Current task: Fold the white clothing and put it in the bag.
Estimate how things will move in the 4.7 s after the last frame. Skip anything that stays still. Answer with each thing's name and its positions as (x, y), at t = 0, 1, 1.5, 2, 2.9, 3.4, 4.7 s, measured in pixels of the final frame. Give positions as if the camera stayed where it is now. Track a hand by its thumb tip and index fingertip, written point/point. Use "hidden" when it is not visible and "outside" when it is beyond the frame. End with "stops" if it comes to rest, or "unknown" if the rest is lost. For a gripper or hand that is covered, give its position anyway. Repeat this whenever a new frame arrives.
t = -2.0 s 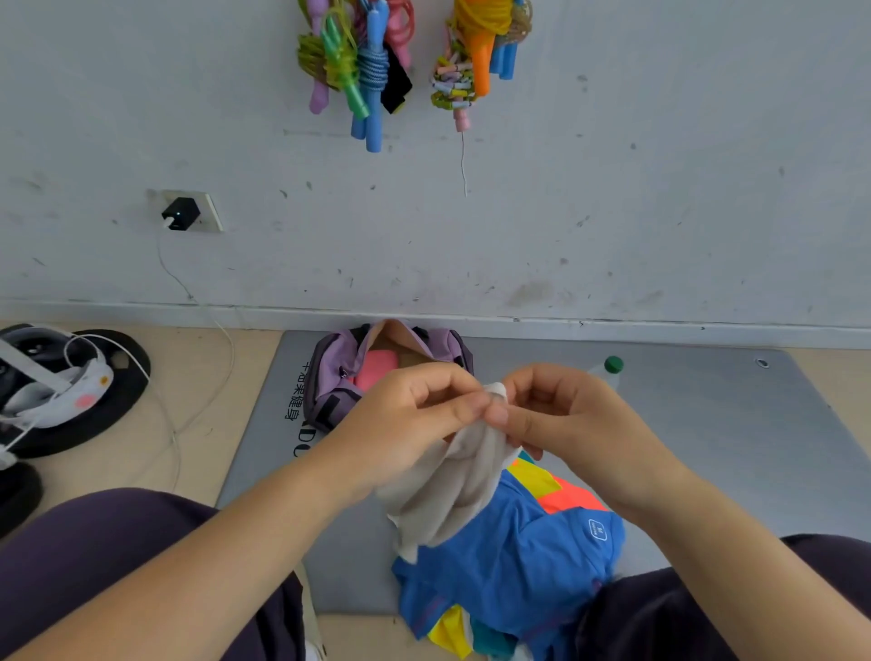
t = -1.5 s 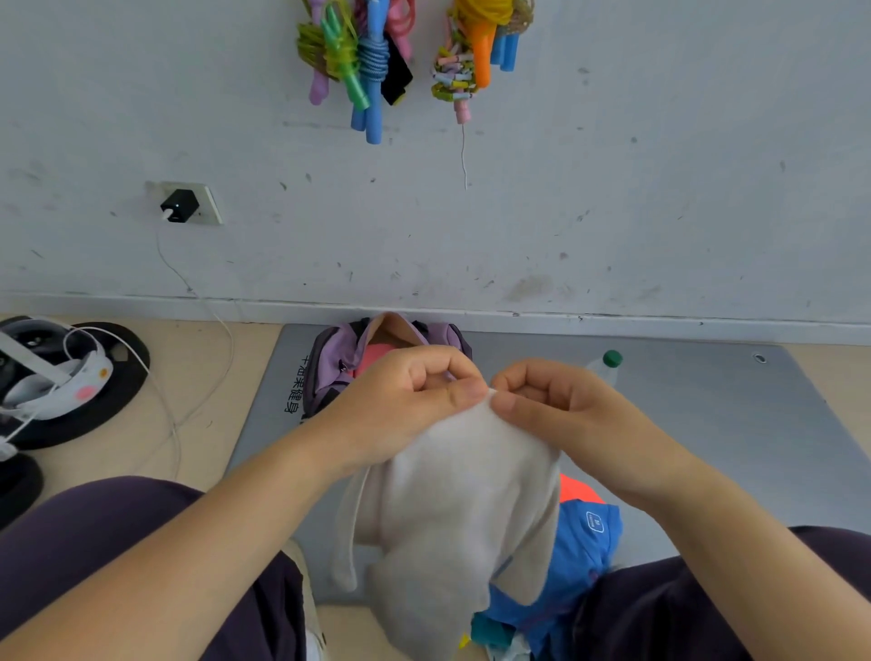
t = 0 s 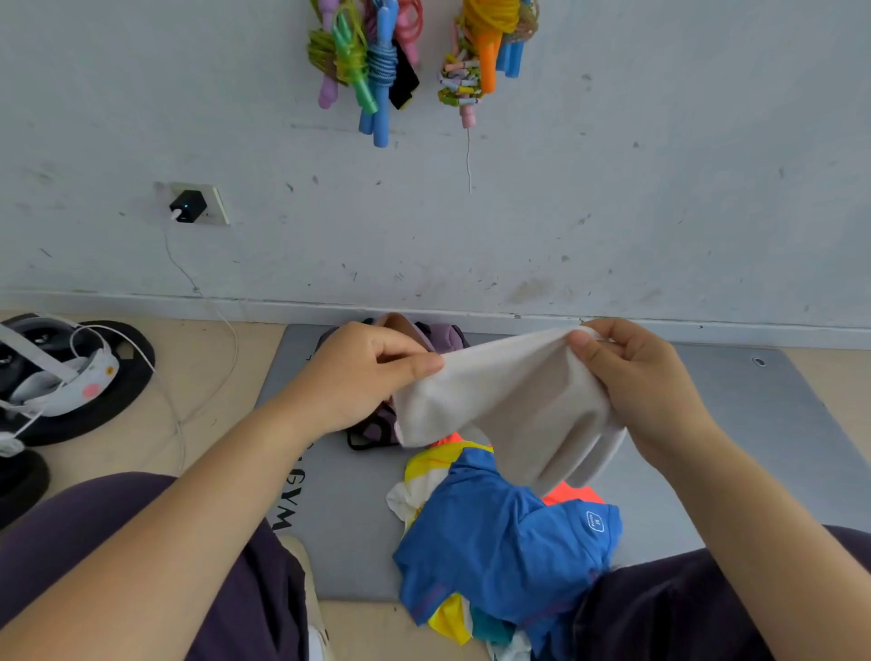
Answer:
white cloth: (528, 402) (456, 441) (454, 513) (474, 456) (474, 435) (465, 473) (468, 483)
left hand: (441, 362)/(439, 372) (449, 339)/(441, 362) (502, 394)/(488, 416) (498, 377)/(505, 369) (453, 368)/(442, 334) (479, 386)/(484, 387) (486, 398)/(500, 399)
right hand: (570, 333)/(568, 340) (491, 404)/(498, 421) (494, 401)/(478, 412) (481, 418)/(475, 436) (506, 386)/(509, 375) (499, 406)/(492, 412) (496, 413)/(493, 403)

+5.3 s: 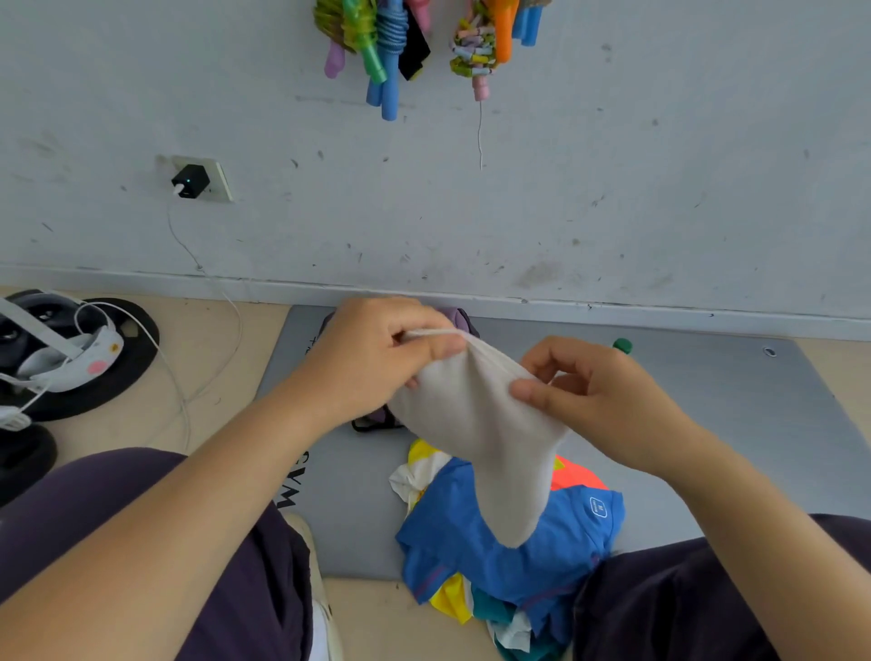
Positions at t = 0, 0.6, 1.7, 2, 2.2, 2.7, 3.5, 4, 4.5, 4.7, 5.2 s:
white cloth: (490, 416) (513, 409) (474, 402) (476, 453) (474, 468) (477, 425) (513, 403) (515, 353) (503, 382) (500, 361) (505, 385)
left hand: (461, 338)/(469, 341) (403, 363)/(417, 353) (454, 354)/(455, 349) (483, 361)/(491, 368) (486, 362)/(496, 371) (467, 365)/(468, 354) (464, 293)/(474, 304) (458, 317)/(475, 319) (459, 324)/(466, 271) (453, 341)/(466, 298) (455, 341)/(464, 303)
right hand: (512, 385)/(517, 387) (603, 364)/(602, 365) (528, 404)/(502, 400) (510, 385)/(516, 393) (505, 393)/(522, 396) (562, 381)/(560, 365) (608, 303)/(602, 324) (586, 326)/(555, 312) (566, 339)/(562, 307) (554, 361)/(555, 315) (564, 354)/(566, 317)

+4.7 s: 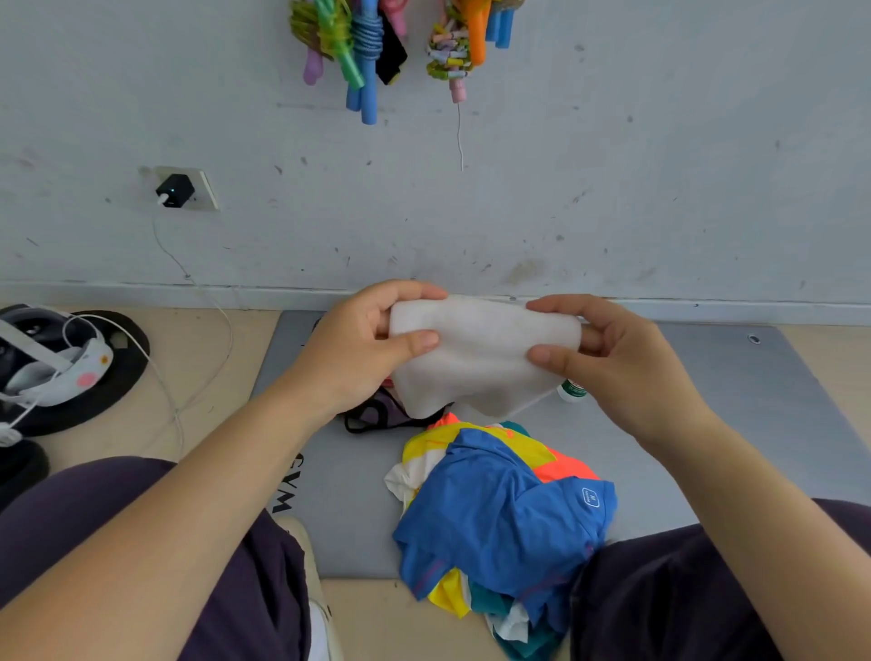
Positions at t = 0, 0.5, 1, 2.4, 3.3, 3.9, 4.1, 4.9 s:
white cloth: (480, 354) (486, 378) (488, 399) (482, 387) (503, 347) (467, 370) (462, 369) (405, 359)
left hand: (435, 337)/(446, 294) (437, 337)/(444, 300) (440, 327)/(428, 342) (465, 381)/(441, 344) (451, 346)/(439, 331) (473, 351)/(474, 322) (473, 342)/(481, 320) (380, 357)/(382, 360)
right hand: (533, 352)/(532, 308) (542, 345)/(542, 309) (549, 324)/(555, 354) (528, 372)/(531, 373) (539, 334)/(542, 328) (488, 359)/(501, 381) (487, 361)/(494, 353) (402, 347)/(411, 353)

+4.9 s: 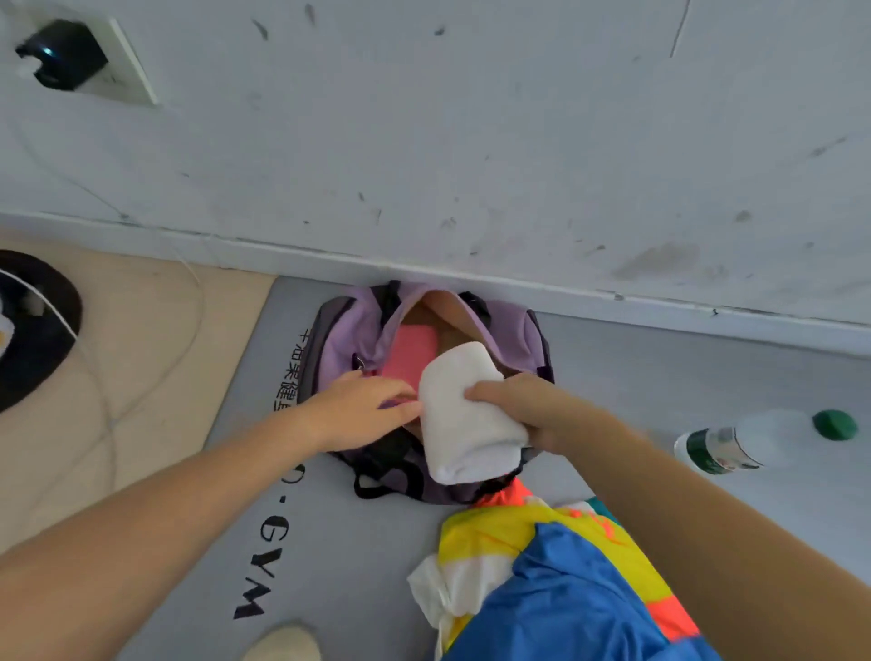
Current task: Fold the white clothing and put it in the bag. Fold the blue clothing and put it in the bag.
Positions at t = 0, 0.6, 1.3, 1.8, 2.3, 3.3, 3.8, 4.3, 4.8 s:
white cloth: (465, 416) (463, 370) (489, 382) stops
blue T-shirt: (572, 606) (572, 606) outside outside outside hidden hidden hidden hidden
left hand: (423, 405)/(421, 398) (409, 414)/(395, 378) (506, 536)/(490, 541) (716, 653)/(709, 632) outside unknown
right hand: (460, 391)/(472, 394) (464, 361)/(488, 340) (563, 574)/(568, 573) (792, 537)/(840, 567) outside unknown

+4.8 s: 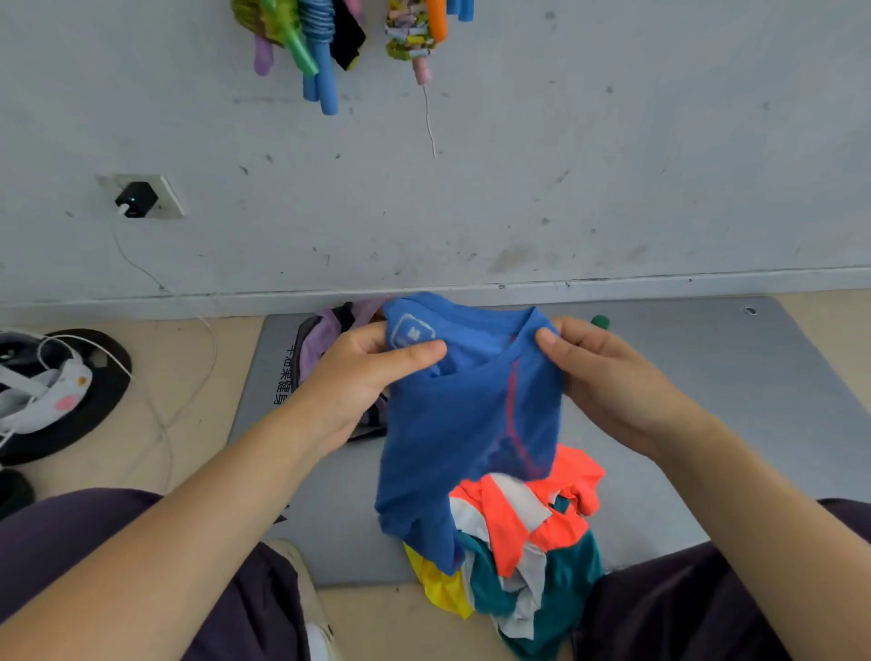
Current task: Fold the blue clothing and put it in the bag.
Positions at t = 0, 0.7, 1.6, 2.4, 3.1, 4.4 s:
blue T-shirt: (463, 409) (519, 446) (487, 439) outside (477, 497) (461, 533)
left hand: (441, 347)/(443, 338) (432, 403)/(428, 391) (394, 342)/(396, 335) (207, 280)/(154, 304) (270, 34)/(209, 124) (390, 434)/(378, 436)
right hand: (538, 336)/(520, 353) (577, 317)/(571, 339) (602, 307)/(596, 329) (789, 284)/(780, 302) (770, 50)/(734, 127) (514, 415)/(518, 415)

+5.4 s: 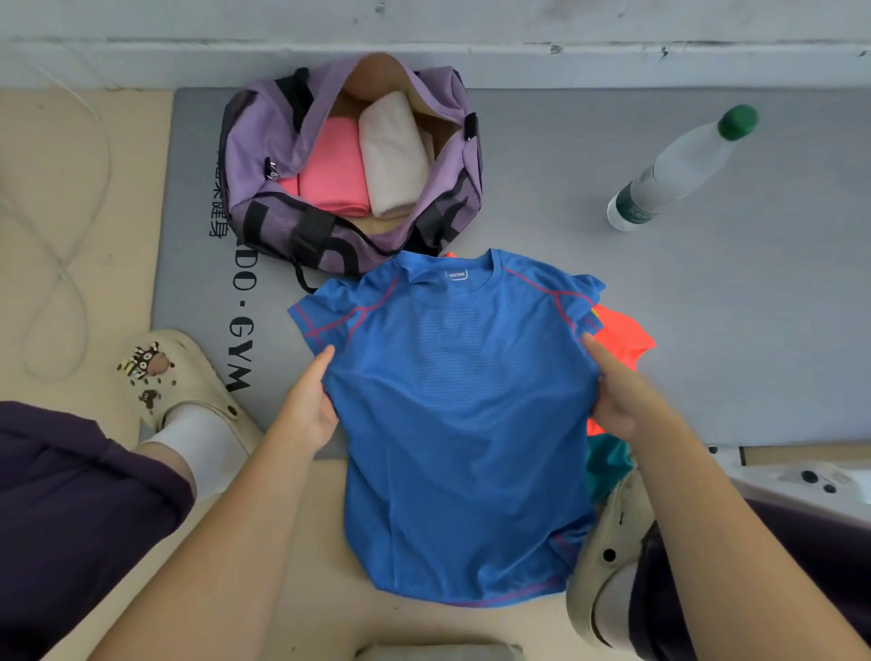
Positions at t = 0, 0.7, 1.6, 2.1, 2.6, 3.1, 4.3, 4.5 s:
blue T-shirt: (463, 429) (487, 364) (464, 371) (450, 357) (465, 322) (487, 156) (485, 393) (485, 395)
left hand: (341, 349)/(359, 345) (198, 226)/(233, 232) outside (153, 246)/(153, 210) (143, 189)/(163, 213) (122, 27)/(136, 67) (393, 320)/(376, 307) (428, 376)/(406, 366)
right hand: (572, 342)/(556, 344) (741, 216)/(697, 224) outside (776, 235)/(768, 206) (799, 189)/(809, 192) (863, 54)/(863, 78) (547, 371)/(575, 374) (558, 375)/(587, 382)

